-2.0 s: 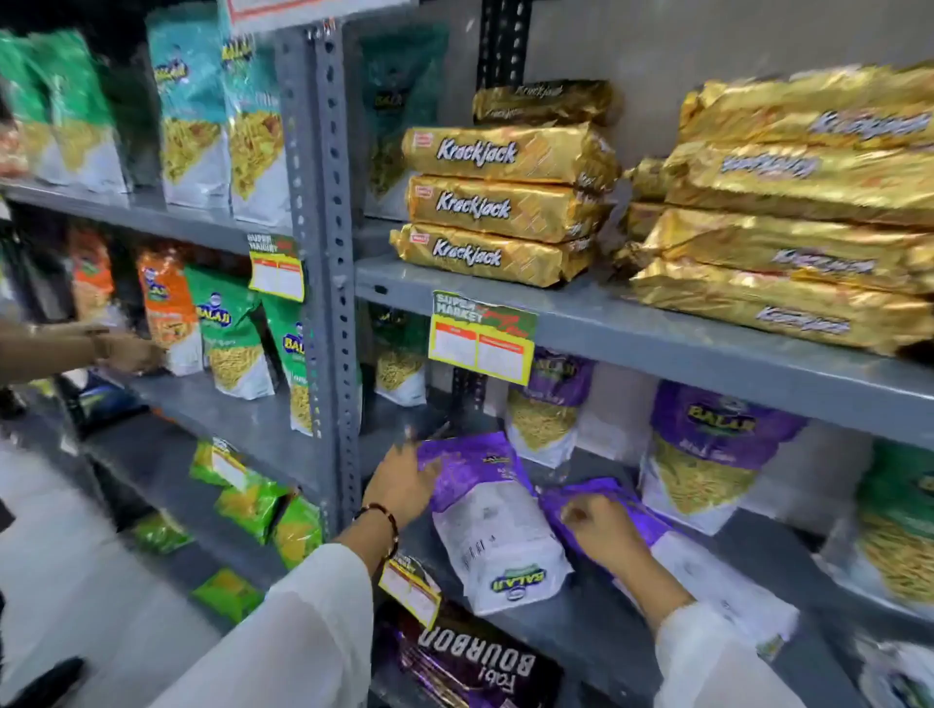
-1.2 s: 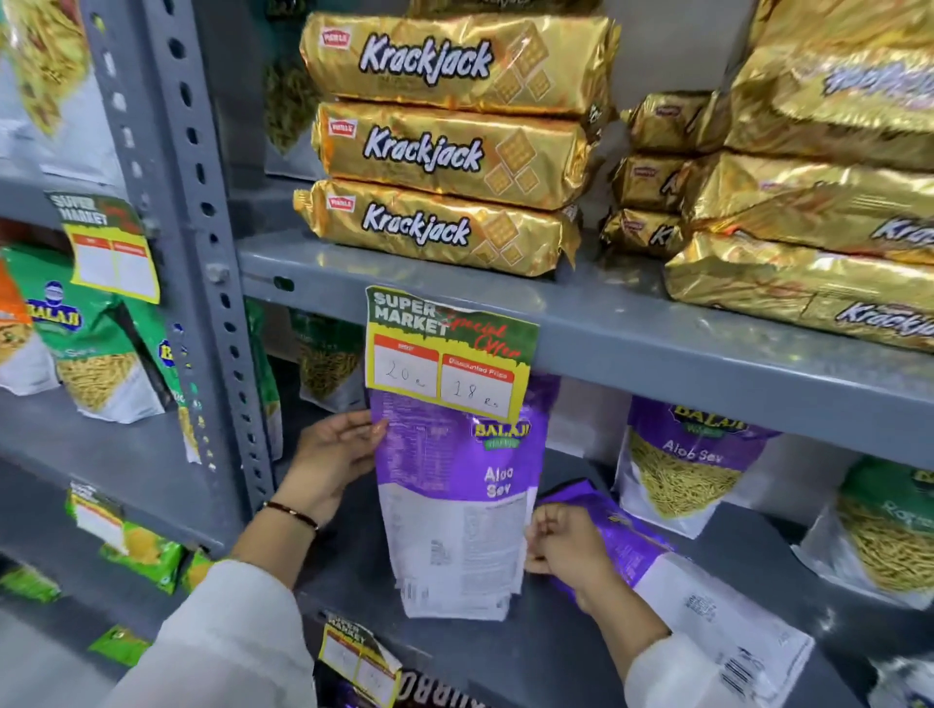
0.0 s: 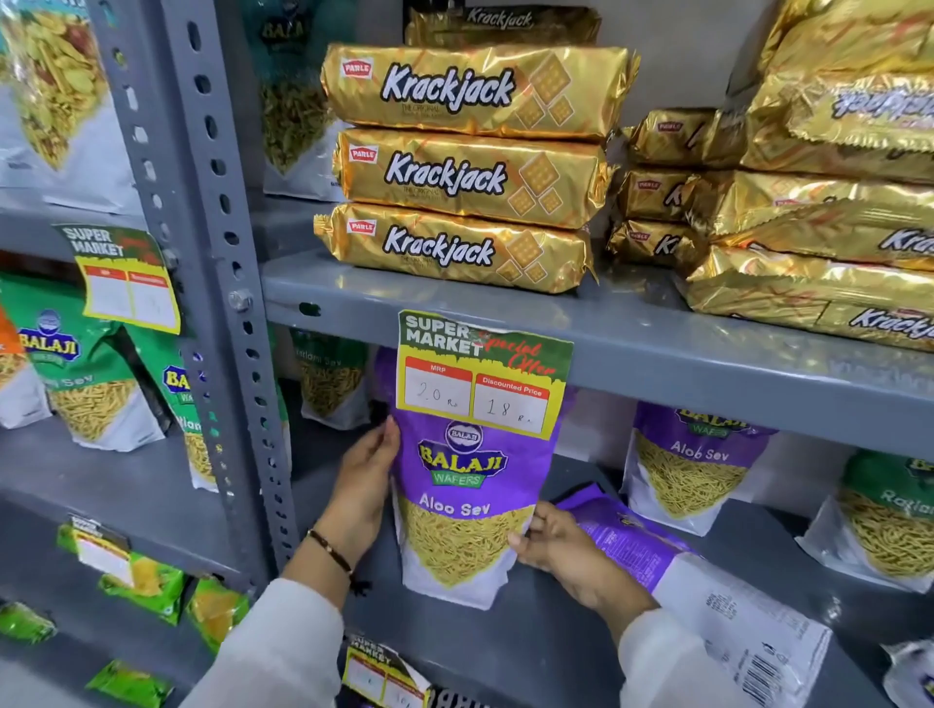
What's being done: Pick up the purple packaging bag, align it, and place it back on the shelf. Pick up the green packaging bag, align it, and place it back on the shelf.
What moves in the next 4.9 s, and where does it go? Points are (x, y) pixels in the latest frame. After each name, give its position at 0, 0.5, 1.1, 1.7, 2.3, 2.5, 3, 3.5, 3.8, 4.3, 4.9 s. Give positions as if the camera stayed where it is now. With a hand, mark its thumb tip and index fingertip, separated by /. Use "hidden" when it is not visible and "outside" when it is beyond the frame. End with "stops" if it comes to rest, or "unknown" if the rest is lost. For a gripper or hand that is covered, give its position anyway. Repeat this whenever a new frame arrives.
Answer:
purple Balaji Aloo Sev bag: (464, 482) (421, 497) stops
purple Balaji Aloo Sev bag: (693, 596) (645, 587) (686, 595) (726, 550) (723, 562) (714, 559) (661, 540) stops
green Balaji Ratlami Sev bag: (914, 679) (914, 679) (914, 679) (914, 679) (914, 679) (914, 679) (914, 679) outside outside outside outside
left hand: (399, 422)/(419, 423) (513, 501)/(508, 531) (631, 550)/(638, 545) (692, 510)/(704, 502) (666, 485)/(662, 468) (659, 499)/(671, 506) (885, 591)/(849, 571) outside outside (928, 685)/(931, 668) outside
right hand: (508, 545)/(498, 514) (669, 530)/(673, 535) (786, 607)/(788, 610) (765, 651)/(788, 641) (778, 648)/(789, 620) (785, 623)/(784, 600) outside outside outside outside outside

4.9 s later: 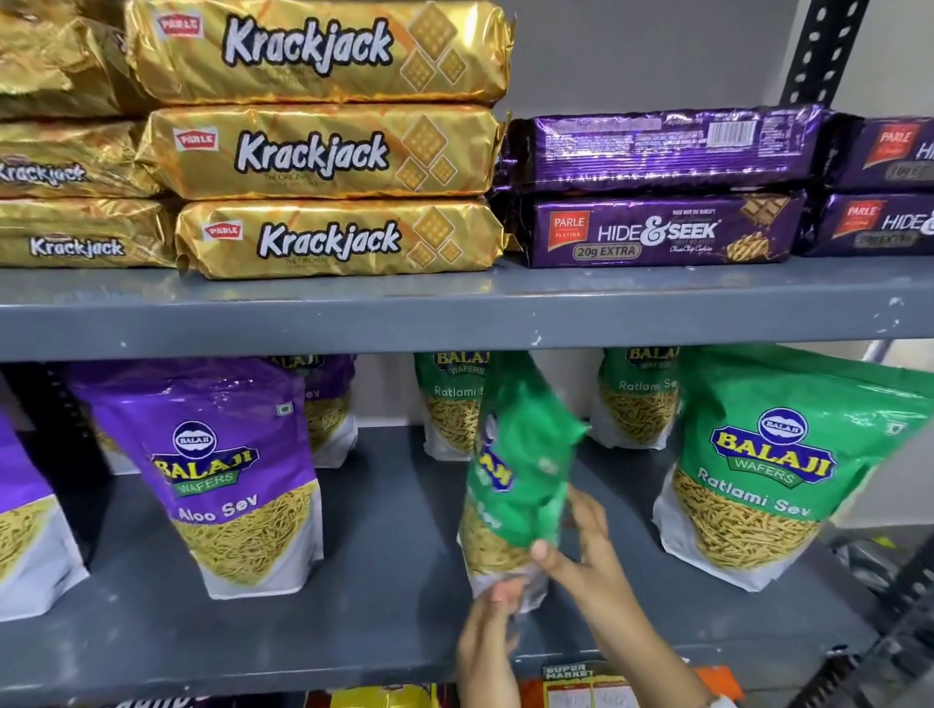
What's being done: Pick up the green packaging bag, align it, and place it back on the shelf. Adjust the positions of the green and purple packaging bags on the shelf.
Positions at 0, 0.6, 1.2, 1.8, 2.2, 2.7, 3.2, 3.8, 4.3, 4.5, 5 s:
green Balaji Ratlami Sev bag: (518, 482) (475, 478) (454, 466) (454, 466) (454, 466) (454, 466) (454, 466) (454, 466) (476, 469) (485, 473) (490, 473)
green Balaji Ratlami Sev bag: (771, 464) (771, 464) (771, 464) (733, 457) (717, 456) (708, 456) (704, 449) (739, 469) stops
left hand: (492, 571)/(510, 575) (407, 499)/(422, 477) (641, 532)/(637, 481) (670, 583)/(677, 506) (685, 579)/(685, 497) (688, 572)/(660, 496) (722, 559)/(701, 495) (454, 602)/(473, 568) (411, 583)/(416, 517) (416, 588)/(426, 519) (423, 588)/(431, 519)
right hand: (532, 560)/(544, 489) (519, 480)/(516, 464) (778, 570)/(795, 545) (791, 558)/(774, 496) (777, 557)/(765, 494) (785, 583)/(781, 504) (796, 593)/(774, 502) (656, 575)/(646, 534) (534, 566)/(527, 515) (543, 568)/(531, 513) (544, 562)/(539, 511)

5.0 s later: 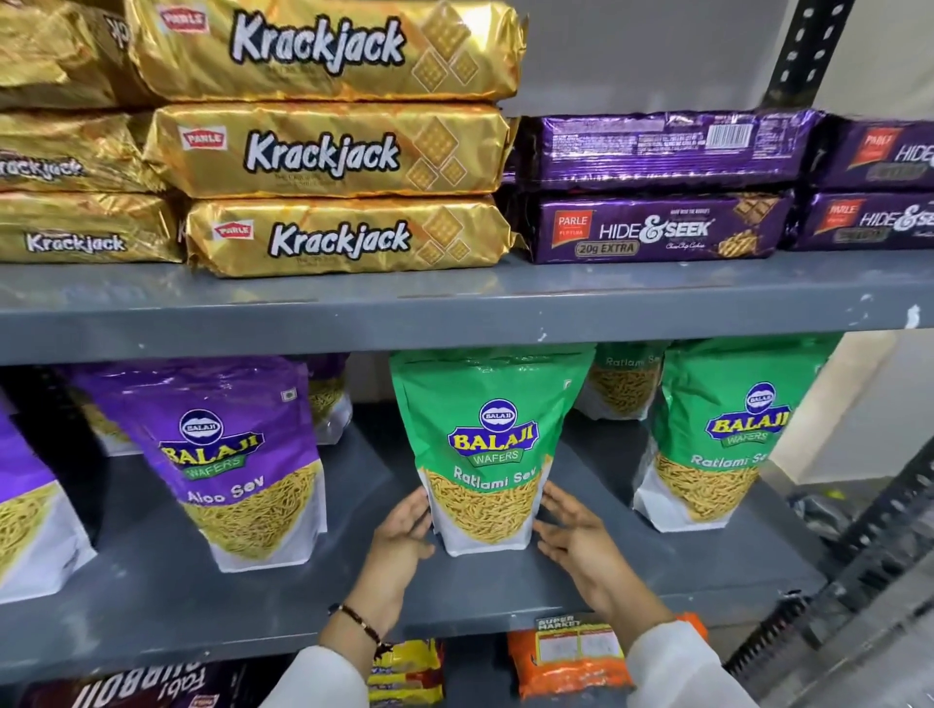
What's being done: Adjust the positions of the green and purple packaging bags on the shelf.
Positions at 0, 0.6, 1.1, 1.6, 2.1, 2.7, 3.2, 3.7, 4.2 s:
purple Balaji Aloo Sev bag: (32, 511) (32, 511) (32, 511) (32, 511) (32, 511) (32, 511) (32, 511) (60, 486) (61, 480)
purple Balaji Aloo Sev bag: (226, 464) (226, 464) (226, 464) (265, 462) (262, 466) (251, 465) stops
left hand: (427, 555)/(432, 493) (369, 561)/(385, 521) (159, 567)/(175, 494) (190, 568)/(214, 491) (194, 568)/(212, 496) (63, 568)/(101, 543) outside outside outside
right hand: (539, 529)/(534, 483) (535, 550)/(538, 534) (326, 523)/(336, 486) (311, 517)/(311, 504) (317, 522)/(319, 507) (248, 559)/(241, 560) (80, 527)/(84, 497) (51, 531)/(40, 521) (45, 532)/(59, 509)

